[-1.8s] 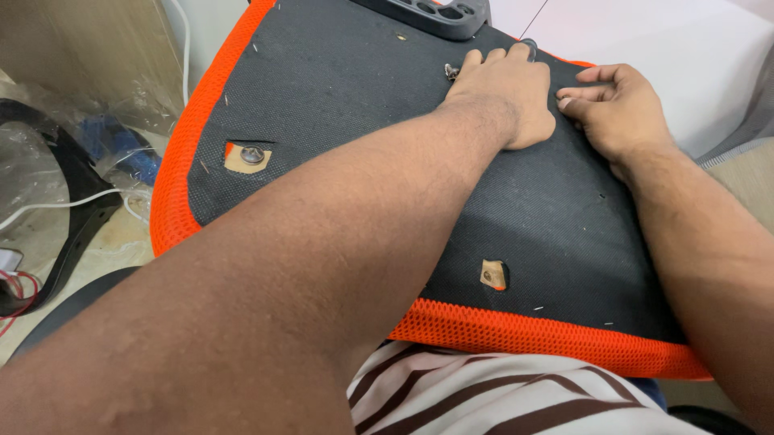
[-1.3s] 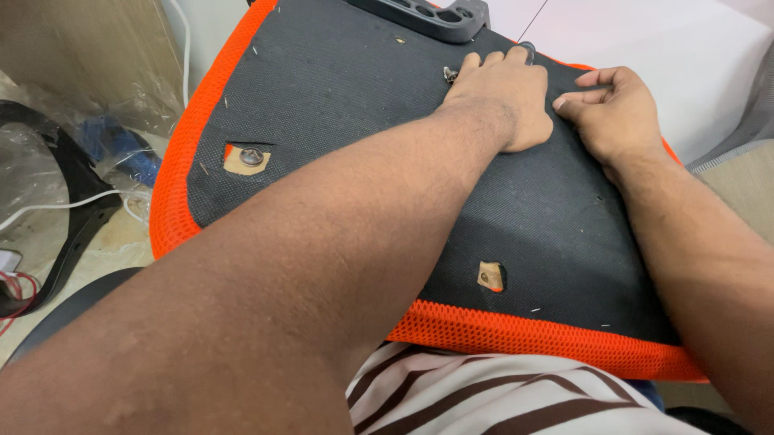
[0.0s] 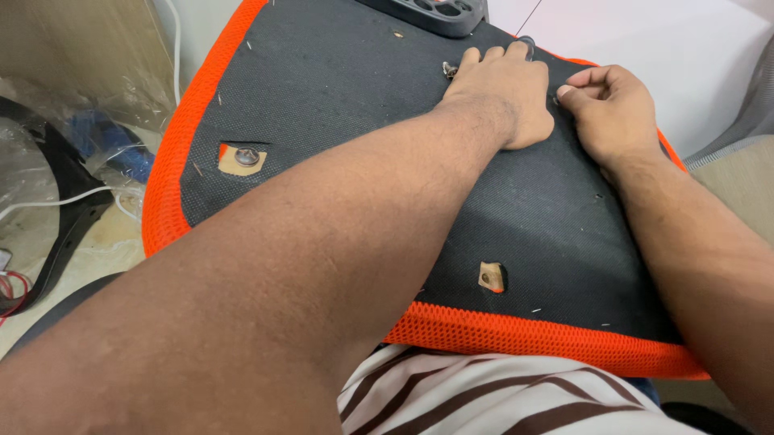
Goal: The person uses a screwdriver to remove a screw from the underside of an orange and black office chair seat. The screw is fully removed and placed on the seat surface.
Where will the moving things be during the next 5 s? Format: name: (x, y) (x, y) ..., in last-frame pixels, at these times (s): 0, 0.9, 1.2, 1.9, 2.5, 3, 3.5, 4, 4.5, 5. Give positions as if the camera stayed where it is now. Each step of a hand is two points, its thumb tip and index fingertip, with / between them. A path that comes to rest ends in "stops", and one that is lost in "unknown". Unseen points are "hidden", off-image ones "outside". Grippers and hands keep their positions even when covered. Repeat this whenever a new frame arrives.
left hand: (522, 115)/(528, 93) (525, 117)/(531, 90) (527, 111)/(527, 91) (527, 108)/(530, 86) (525, 110)/(529, 77) (512, 103)/(511, 58) (515, 102)/(510, 54) (511, 102)/(507, 63) (510, 102)/(505, 70) (505, 101)/(514, 63)
right hand: (563, 93)/(572, 86) (565, 93)/(576, 88) (560, 98)/(579, 92) (560, 92)/(574, 81) (560, 90)/(570, 77) (559, 98)/(576, 78) (557, 103)/(575, 89) (553, 101)/(567, 95) (556, 102)/(571, 93) (557, 108)/(574, 99)

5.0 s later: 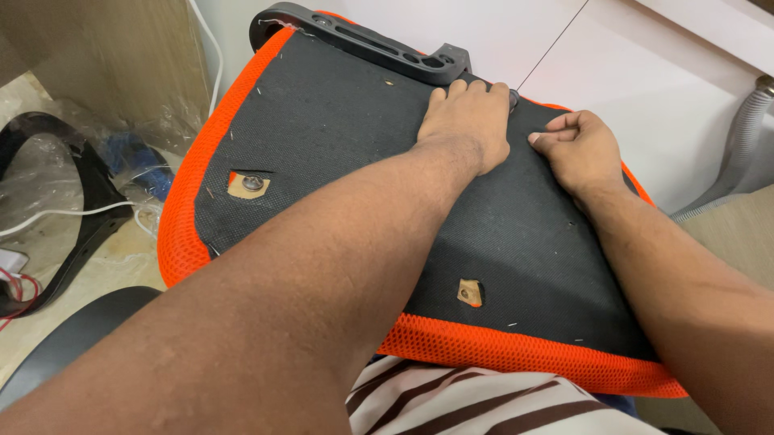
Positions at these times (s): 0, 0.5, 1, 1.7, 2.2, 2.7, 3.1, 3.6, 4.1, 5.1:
red and black screwdriver: (512, 98) (515, 105) (515, 106) (515, 105) (515, 107) (514, 106) (516, 105) (527, 96) (575, 90) (606, 81)
left hand: (489, 138)/(497, 105) (495, 144)/(492, 105) (490, 142)/(491, 113) (491, 141)/(493, 110) (492, 143)/(492, 113) (492, 143)/(492, 111) (492, 148)/(488, 110) (512, 116)/(488, 139) (525, 134)/(513, 132) (499, 134)/(488, 131)
right hand: (538, 144)/(554, 136) (538, 141)/(554, 128) (536, 140)/(546, 127) (536, 136)/(545, 124) (538, 144)/(553, 135) (538, 143)/(553, 134) (540, 138)/(548, 127) (529, 124)/(523, 133) (551, 98)/(547, 118) (553, 111)/(550, 104)

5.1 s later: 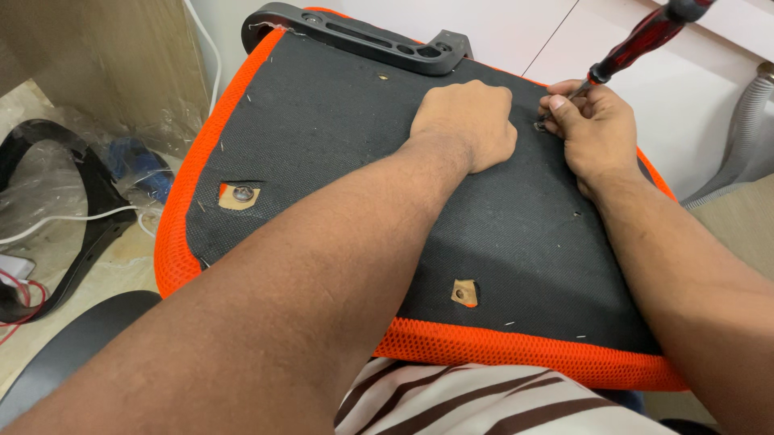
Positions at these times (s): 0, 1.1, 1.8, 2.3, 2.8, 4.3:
red and black screwdriver: (611, 64) (599, 47) (607, 47) (609, 49) (601, 47) (554, 46)
right hand: (555, 98)/(552, 90) (548, 96)/(555, 100) (561, 94)/(557, 86) (563, 94)/(553, 93) (560, 97)/(555, 93) (530, 110)/(531, 102)

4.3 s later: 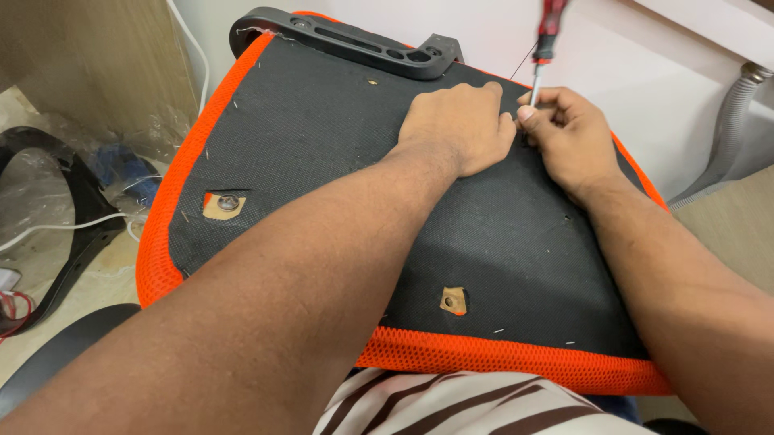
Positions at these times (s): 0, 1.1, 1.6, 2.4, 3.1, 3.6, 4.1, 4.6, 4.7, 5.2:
red and black screwdriver: (544, 48) (451, 95) stops
left hand: (501, 119)/(481, 114) (478, 130)/(479, 104) stops
right hand: (522, 112)/(523, 104) (534, 128)/(544, 117) (532, 130)/(543, 120) (539, 130)/(543, 117) (532, 127)/(532, 107) (532, 125)/(538, 107) (528, 127)/(531, 113) (529, 130)/(535, 118) (529, 131)/(540, 122) (530, 134)/(542, 121)

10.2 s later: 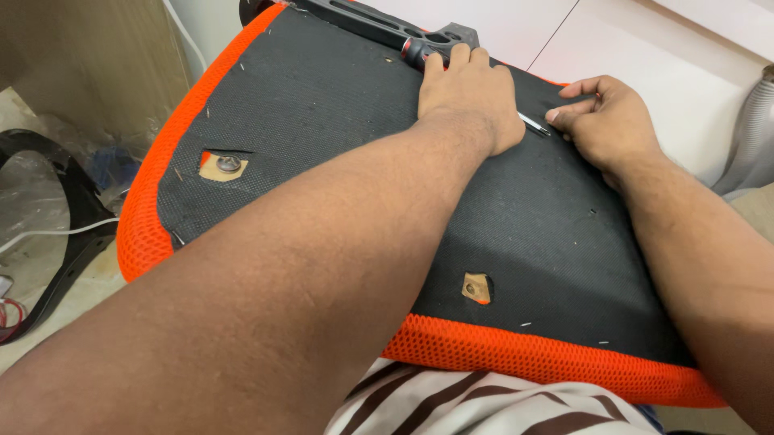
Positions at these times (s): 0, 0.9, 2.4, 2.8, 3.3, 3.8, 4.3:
right hand: (552, 117)/(567, 100) (555, 124)/(565, 107) (559, 120)/(557, 107) (566, 128)/(566, 101) (561, 122)/(558, 100) (570, 127)/(567, 94) (578, 114)/(573, 85)

